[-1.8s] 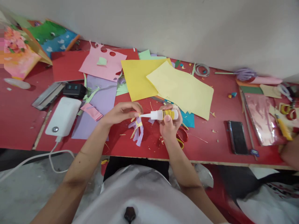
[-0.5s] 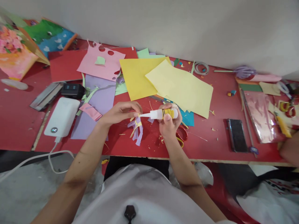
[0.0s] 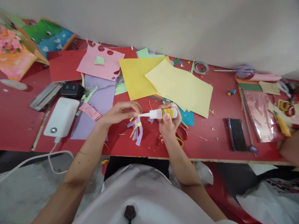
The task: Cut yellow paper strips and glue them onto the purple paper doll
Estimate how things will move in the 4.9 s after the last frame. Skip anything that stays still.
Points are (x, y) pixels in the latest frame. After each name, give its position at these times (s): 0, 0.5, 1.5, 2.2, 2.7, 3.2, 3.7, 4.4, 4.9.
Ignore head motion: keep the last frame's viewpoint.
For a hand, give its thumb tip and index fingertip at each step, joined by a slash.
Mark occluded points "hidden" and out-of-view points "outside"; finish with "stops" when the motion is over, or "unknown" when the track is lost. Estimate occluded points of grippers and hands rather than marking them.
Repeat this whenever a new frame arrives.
white glue bottle with yellow label: (163, 114) (163, 114) (162, 113) (160, 104) (156, 106) stops
purple paper doll with yellow strips: (137, 127) (137, 127) (137, 126) (137, 126) (138, 121) stops
left hand: (139, 115)/(138, 116) (138, 115)/(138, 116) (138, 114)/(138, 115) (138, 114)/(139, 115) (140, 109)/(140, 110) (143, 109)/(142, 111) stops
right hand: (165, 114)/(162, 109) (165, 114)/(162, 109) (165, 114)/(162, 109) (159, 104)/(160, 101) (149, 108)/(149, 108) (146, 110)/(145, 111) (145, 110)/(144, 112) (146, 110)/(144, 110) (145, 112)/(145, 112)

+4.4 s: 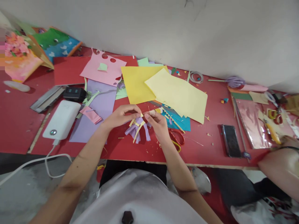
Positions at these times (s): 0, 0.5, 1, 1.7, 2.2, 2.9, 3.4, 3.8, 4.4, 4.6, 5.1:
right hand: (145, 114)/(143, 115) (144, 117)/(144, 117) (145, 116)/(144, 117) (145, 115)/(145, 116) (144, 116)/(144, 117) (143, 116)/(145, 118) (144, 115)/(145, 116) (153, 111)/(149, 116) (141, 118)/(144, 114) stops

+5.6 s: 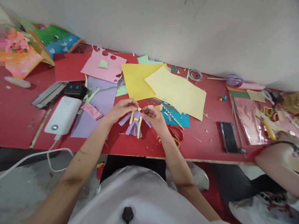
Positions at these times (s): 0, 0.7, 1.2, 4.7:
left hand: (138, 109)/(138, 109) (141, 114)/(139, 114) (141, 116)/(139, 115) (140, 115)/(138, 113)
right hand: (140, 114)/(143, 111) (148, 110)/(147, 110) (227, 144)/(227, 144) unknown

